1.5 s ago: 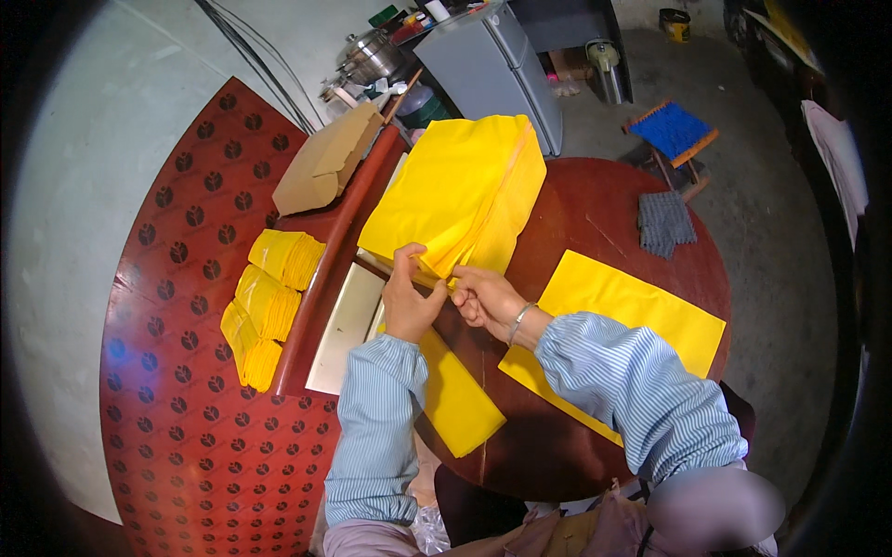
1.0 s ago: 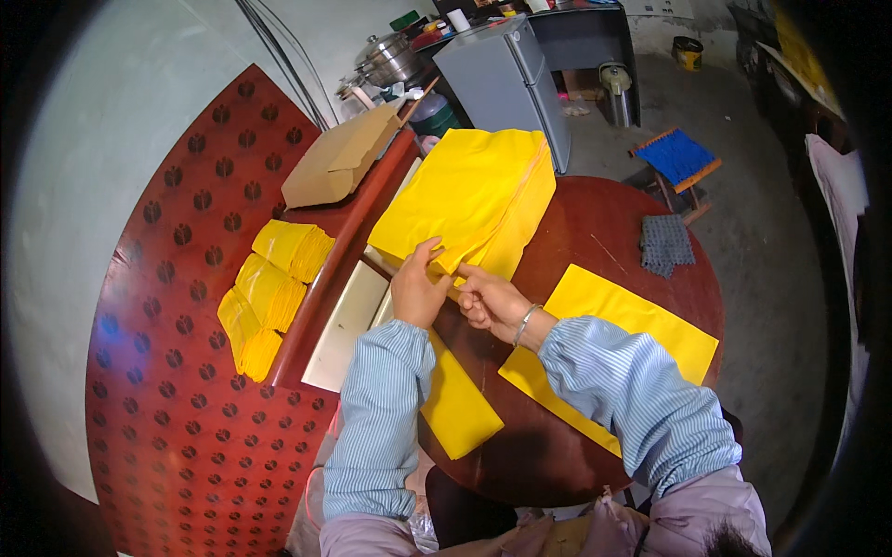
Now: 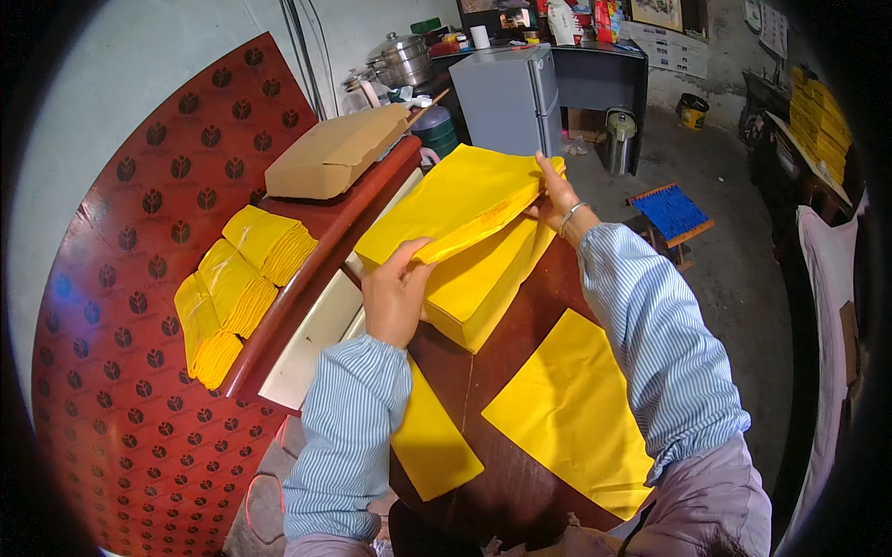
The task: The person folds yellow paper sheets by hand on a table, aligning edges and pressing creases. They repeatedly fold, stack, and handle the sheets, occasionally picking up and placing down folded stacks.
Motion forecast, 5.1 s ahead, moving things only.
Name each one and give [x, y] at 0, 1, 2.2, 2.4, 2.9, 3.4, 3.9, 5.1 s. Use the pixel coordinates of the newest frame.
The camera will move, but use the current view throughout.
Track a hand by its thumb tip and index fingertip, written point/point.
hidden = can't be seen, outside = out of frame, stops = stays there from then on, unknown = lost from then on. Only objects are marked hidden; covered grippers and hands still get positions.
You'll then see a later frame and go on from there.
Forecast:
batch of yellow paper sheets: [457, 202] [486, 227] [604, 413] [608, 417] [608, 418] [603, 410] [606, 411] [585, 412]
left hand: [429, 267]/[423, 250] [343, 339]/[326, 302] [503, 406]/[497, 389] [505, 418]/[505, 416] [515, 416]/[511, 413] [509, 411]/[493, 404] [515, 416]/[496, 403] [496, 426]/[472, 424]
right hand: [535, 151]/[520, 168] [645, 137]/[621, 113] [644, 494]/[651, 478] [662, 482]/[664, 471] [662, 473]/[667, 465] [657, 468]/[665, 460] [660, 463]/[682, 442] [651, 456]/[667, 451]

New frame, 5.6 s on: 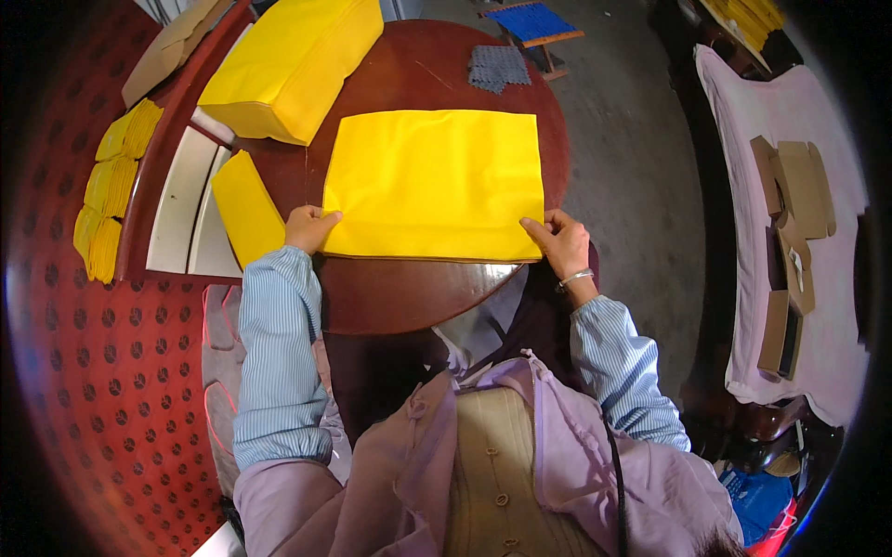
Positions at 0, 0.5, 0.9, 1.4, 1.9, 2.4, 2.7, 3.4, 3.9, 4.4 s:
left hand: [337, 214]/[327, 221] [332, 207]/[326, 214] [334, 207]/[326, 210] [334, 205]/[337, 209] [336, 210]/[334, 204] [324, 200]/[324, 186] [313, 197]/[312, 184] [364, 212]/[352, 186] [378, 217]/[368, 190] [349, 196]/[323, 170]
right hand: [524, 221]/[539, 223] [525, 223]/[540, 232] [546, 211]/[550, 206] [481, 254]/[481, 224] [522, 256]/[525, 230] [550, 157]/[552, 163] [507, 90]/[508, 74] [520, 188]/[519, 165] [522, 191]/[529, 165] [527, 186]/[529, 156]

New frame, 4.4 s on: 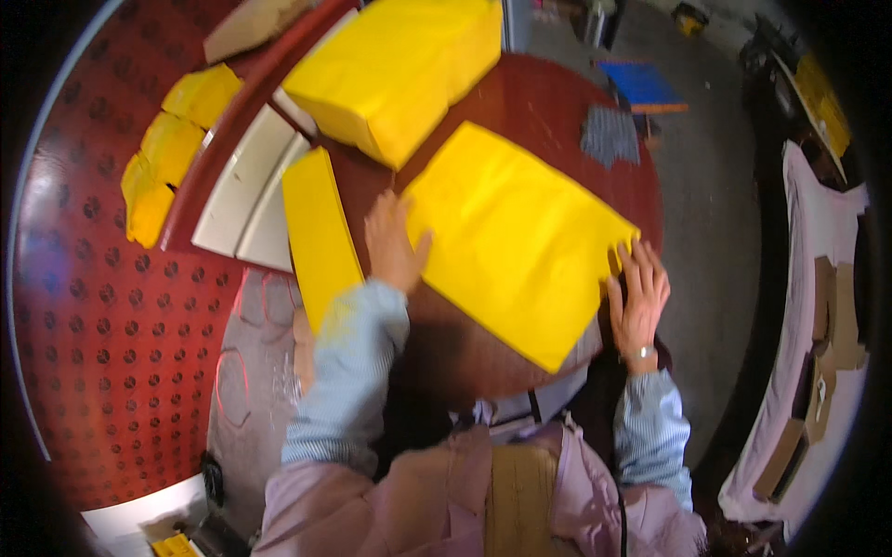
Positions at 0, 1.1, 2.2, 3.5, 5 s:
batch of yellow paper sheets: [513, 242] [525, 257] [516, 261] [513, 268] [518, 242]
left hand: [427, 234]/[407, 198] [427, 255]/[428, 224] [532, 356]/[551, 347] [452, 363]/[452, 328] [499, 286]/[491, 240]
right hand: [611, 279]/[621, 249] [618, 271]/[629, 245] [576, 367]/[572, 355] [614, 197]/[613, 161] [558, 317]/[570, 274]

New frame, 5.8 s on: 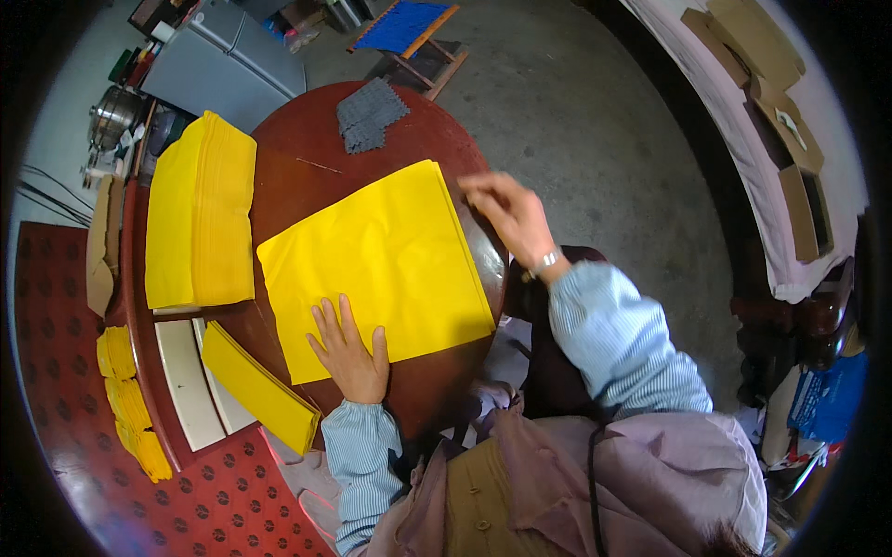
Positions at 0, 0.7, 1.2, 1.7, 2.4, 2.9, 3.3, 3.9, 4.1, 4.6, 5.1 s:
batch of yellow paper sheets: [374, 269] [369, 280] [369, 276] [358, 287] stops
left hand: [379, 328]/[342, 298] [376, 311]/[343, 279] [384, 320]/[349, 288] [380, 317]/[351, 290] [453, 343]/[458, 324] [460, 335]/[458, 322] [457, 327]/[453, 320] [457, 340]/[455, 321] [458, 341]/[454, 321] [466, 334]/[456, 322] [454, 326]/[448, 319]
right hand: [472, 197]/[463, 186] [498, 336]/[481, 328] [392, 139]/[382, 112] [461, 213]/[442, 199] [494, 327]/[477, 324] [485, 318]/[479, 309] [488, 319]/[483, 311] [486, 315]/[490, 305] [486, 315]/[490, 305] [485, 316]/[489, 303] [490, 321]/[484, 311]

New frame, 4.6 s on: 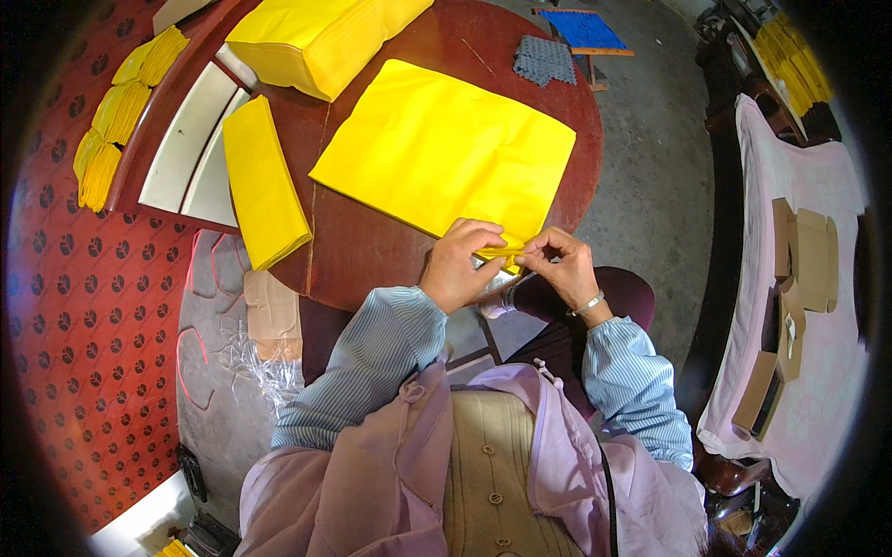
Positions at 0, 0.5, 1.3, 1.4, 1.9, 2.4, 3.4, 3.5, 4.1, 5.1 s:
left hand: [498, 261]/[499, 245] [495, 246]/[495, 237] [496, 262]/[499, 245] [497, 256]/[496, 243] [494, 246]/[496, 236] [493, 247]/[494, 237] [498, 257]/[497, 244] [499, 257]/[497, 246] [496, 259]/[498, 248] [479, 254]/[496, 244]
right hand: [519, 259]/[528, 252] [522, 265]/[523, 255] [521, 260]/[526, 255] [521, 262]/[526, 256] [520, 265]/[524, 258] [520, 267]/[525, 264] [518, 244]/[522, 242] [519, 235]/[522, 233] [546, 88]/[550, 74] [522, 260]/[522, 250]

